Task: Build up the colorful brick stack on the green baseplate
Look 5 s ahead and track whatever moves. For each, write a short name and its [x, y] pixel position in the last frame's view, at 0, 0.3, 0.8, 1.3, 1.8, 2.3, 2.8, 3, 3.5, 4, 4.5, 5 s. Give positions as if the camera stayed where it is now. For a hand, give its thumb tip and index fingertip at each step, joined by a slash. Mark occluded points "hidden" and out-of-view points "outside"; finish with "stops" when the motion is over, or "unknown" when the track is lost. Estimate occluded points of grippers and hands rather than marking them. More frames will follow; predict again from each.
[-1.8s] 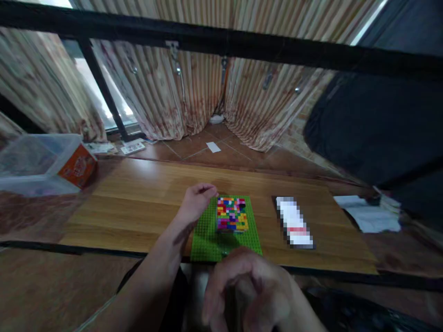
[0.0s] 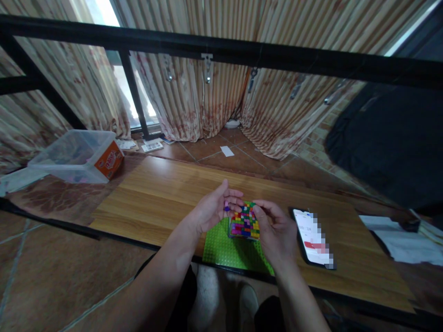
left hand: [229, 179]/[243, 197] [247, 203]/[242, 212] [251, 207]/[244, 214] [250, 208]/[244, 213] [251, 206]/[242, 213] [251, 207]/[242, 212] [250, 207]/[242, 212] [251, 207]/[242, 212] [251, 207]/[241, 212] [239, 199]/[236, 207] [237, 203]/[237, 207] [238, 203]/[238, 209]
right hand: [256, 207]/[251, 205] [252, 208]/[246, 206] [250, 209]/[243, 206] [247, 209]/[245, 204] [248, 208]/[243, 205] [247, 207]/[242, 206] [247, 208]/[242, 207] [248, 208]/[242, 207] [247, 209]/[242, 205] [263, 206]/[260, 203] [262, 209]/[258, 208] [256, 213]/[253, 211]

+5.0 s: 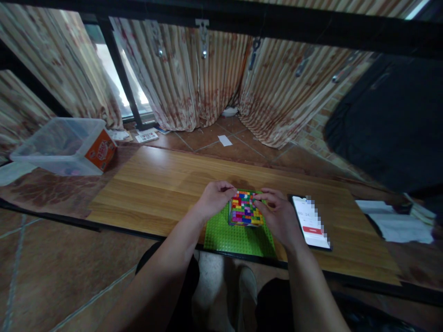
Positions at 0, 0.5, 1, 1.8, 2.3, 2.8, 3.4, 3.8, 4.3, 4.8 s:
left hand: [237, 191]/[238, 197] [238, 191]/[238, 197] [238, 191]/[238, 197] [220, 187]/[222, 176] [218, 171]/[226, 178] [221, 183]/[223, 180] [227, 175]/[231, 185] [232, 179]/[234, 186] [232, 183]/[235, 186] [232, 184]/[236, 187]

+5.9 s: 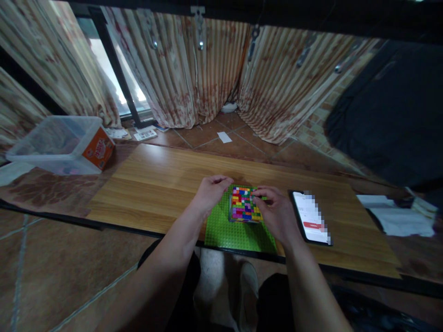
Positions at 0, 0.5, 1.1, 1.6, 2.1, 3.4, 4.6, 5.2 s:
left hand: [234, 181]/[236, 185] [235, 181]/[236, 185] [236, 181]/[236, 186] [230, 178]/[234, 183] [233, 182]/[236, 183] [235, 183]/[235, 185] [240, 188]/[239, 189] [249, 191]/[244, 195]
right hand: [256, 197]/[251, 196] [257, 196]/[253, 195] [255, 195]/[255, 194] [257, 194]/[255, 194] [259, 191]/[255, 191] [258, 192]/[254, 193] [258, 191]/[255, 188] [245, 194]/[239, 189]

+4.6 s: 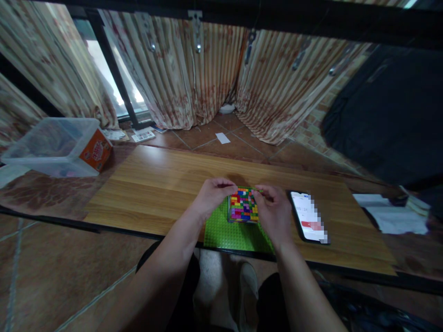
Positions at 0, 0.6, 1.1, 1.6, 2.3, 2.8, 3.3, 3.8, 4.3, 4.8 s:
left hand: [239, 189]/[238, 190] [247, 191]/[242, 196] [248, 189]/[240, 199] [247, 191]/[239, 198] [246, 191]/[239, 198] [246, 191]/[239, 198] [240, 187]/[235, 195] [218, 182]/[221, 172] [221, 176]/[224, 175] [231, 181]/[235, 183]
right hand: [257, 191]/[254, 189] [244, 195]/[237, 190] [246, 193]/[241, 190] stops

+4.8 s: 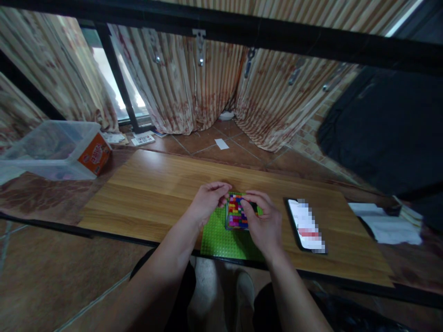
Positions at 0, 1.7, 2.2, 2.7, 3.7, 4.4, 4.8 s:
small purple brick: [239, 200] hidden hidden [264, 213] [247, 203] stops

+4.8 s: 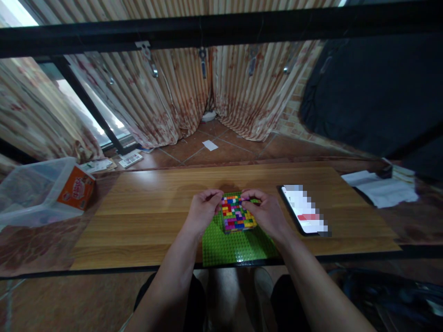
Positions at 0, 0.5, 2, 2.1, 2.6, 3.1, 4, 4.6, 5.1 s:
left hand: [225, 195]/[225, 195] [226, 194]/[226, 197] [225, 197]/[227, 199] [224, 196]/[227, 198] [225, 196]/[227, 198] [226, 197]/[228, 200] [225, 197]/[229, 197] [233, 203]/[233, 193] [236, 203]/[235, 191]
right hand: [243, 202]/[240, 199] [244, 202]/[240, 193] [239, 197]/[238, 196] [239, 196]/[238, 196] [243, 192]/[238, 197] [243, 194]/[240, 195] [235, 198]/[237, 196] [246, 193]/[240, 192] [236, 203]/[227, 199]

